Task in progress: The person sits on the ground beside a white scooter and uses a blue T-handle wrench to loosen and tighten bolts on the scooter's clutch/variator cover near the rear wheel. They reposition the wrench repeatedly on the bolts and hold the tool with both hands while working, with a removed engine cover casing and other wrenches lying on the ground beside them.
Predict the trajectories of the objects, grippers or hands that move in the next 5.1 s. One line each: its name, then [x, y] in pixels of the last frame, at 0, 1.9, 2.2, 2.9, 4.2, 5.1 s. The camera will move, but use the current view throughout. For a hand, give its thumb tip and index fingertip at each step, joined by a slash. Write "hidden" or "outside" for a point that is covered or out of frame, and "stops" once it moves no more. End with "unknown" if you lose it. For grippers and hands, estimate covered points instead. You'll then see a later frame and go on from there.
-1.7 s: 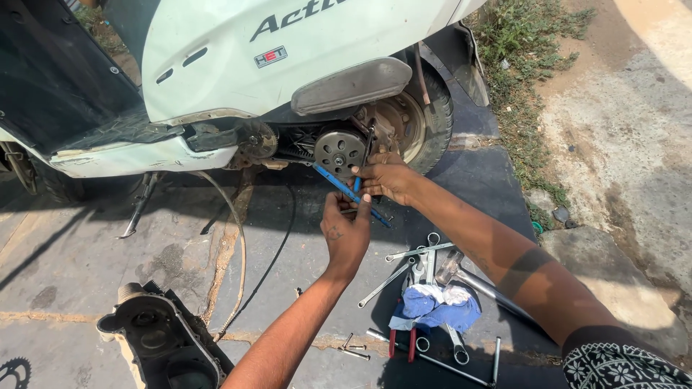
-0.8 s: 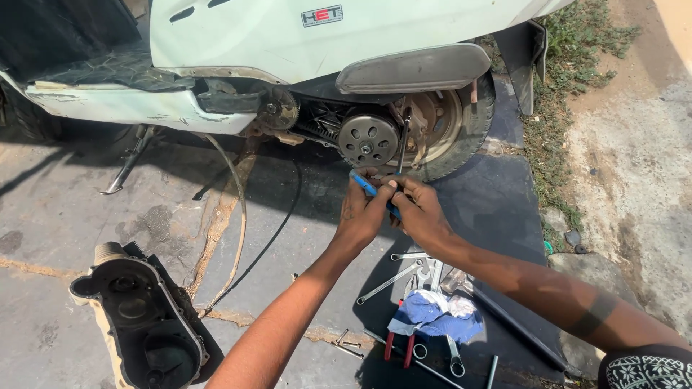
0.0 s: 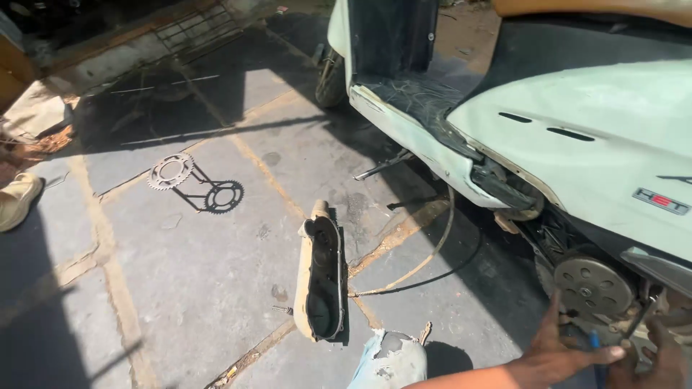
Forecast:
blue T-handle socket wrench: [616, 346] [605, 366] outside outside outside outside
left hand: [602, 343]/[544, 290] [573, 385]/[558, 369] [612, 379]/outside [603, 384]/outside outside outside

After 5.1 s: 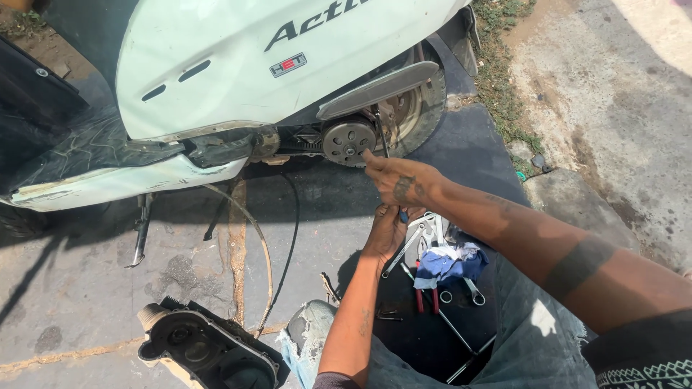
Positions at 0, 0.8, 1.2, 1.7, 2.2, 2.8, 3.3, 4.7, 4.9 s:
blue T-handle socket wrench: [394, 178] [392, 163] [392, 174] [390, 167] [391, 169] [394, 172] [395, 178] [395, 198] [388, 202]
left hand: [397, 198]/[407, 206] [407, 201]/[410, 214] [401, 200]/[416, 214] [405, 197]/[416, 213] [407, 196]/[412, 217] [408, 197]/[405, 188] [407, 198]/[393, 182] [405, 202]/[396, 198] [395, 204]/[383, 200]
right hand: [407, 186]/[414, 181] [410, 185]/[420, 187] [409, 206]/[419, 187] [406, 185]/[417, 177] [409, 185]/[415, 180] [408, 184]/[419, 183] [395, 217]/[414, 169] [396, 230]/[394, 225] [389, 229]/[387, 223]

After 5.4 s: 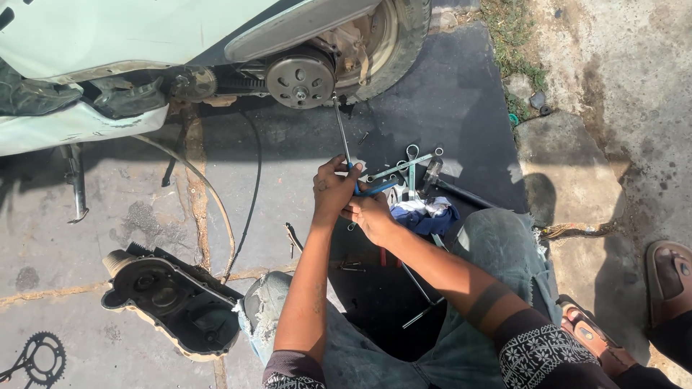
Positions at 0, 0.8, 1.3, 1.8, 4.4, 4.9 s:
left hand: [356, 166]/[343, 158] [352, 178]/[350, 164] [348, 173]/[341, 158] [349, 173]/[345, 162] [357, 211]/[337, 175] [342, 195]/[345, 165]
right hand: [347, 197]/[344, 187] [353, 194]/[342, 194] [353, 184]/[336, 184] [355, 182]/[337, 183] [367, 172]/[378, 180] [352, 190]/[376, 202]

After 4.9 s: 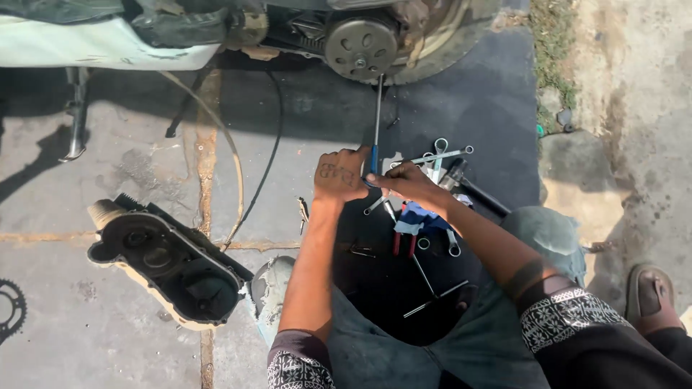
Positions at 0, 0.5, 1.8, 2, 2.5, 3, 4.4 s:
blue T-handle socket wrench: [374, 157] [372, 146] [373, 145] [372, 143] [375, 147] [373, 149] [375, 156]
left hand: [358, 180]/[367, 149] [356, 171]/[363, 142] [375, 159]/[363, 147] [378, 155]/[362, 150] [382, 156]/[357, 153] [378, 147]/[358, 165] [371, 178]/[369, 140]
right hand: [370, 177]/[390, 195] [364, 172]/[382, 192] [370, 176]/[377, 189] [370, 173]/[377, 188] [371, 173]/[381, 189] [371, 174]/[378, 189] [371, 166]/[378, 180]

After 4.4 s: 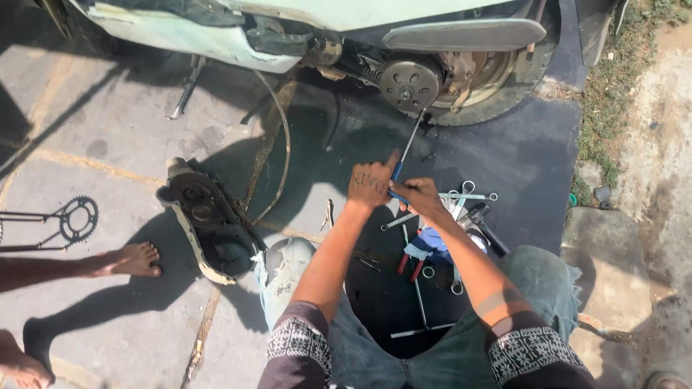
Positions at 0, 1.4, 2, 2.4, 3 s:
blue T-handle socket wrench: [398, 169] [405, 156] stops
left hand: [390, 188]/[395, 152] [389, 175]/[403, 171] [390, 172]/[400, 174] [393, 173]/[406, 175] [388, 180]/[398, 183]
right hand: [392, 177]/[396, 192] [469, 195]/[448, 202] [481, 188]/[456, 196] [482, 191]/[460, 195] [469, 195]/[460, 187]

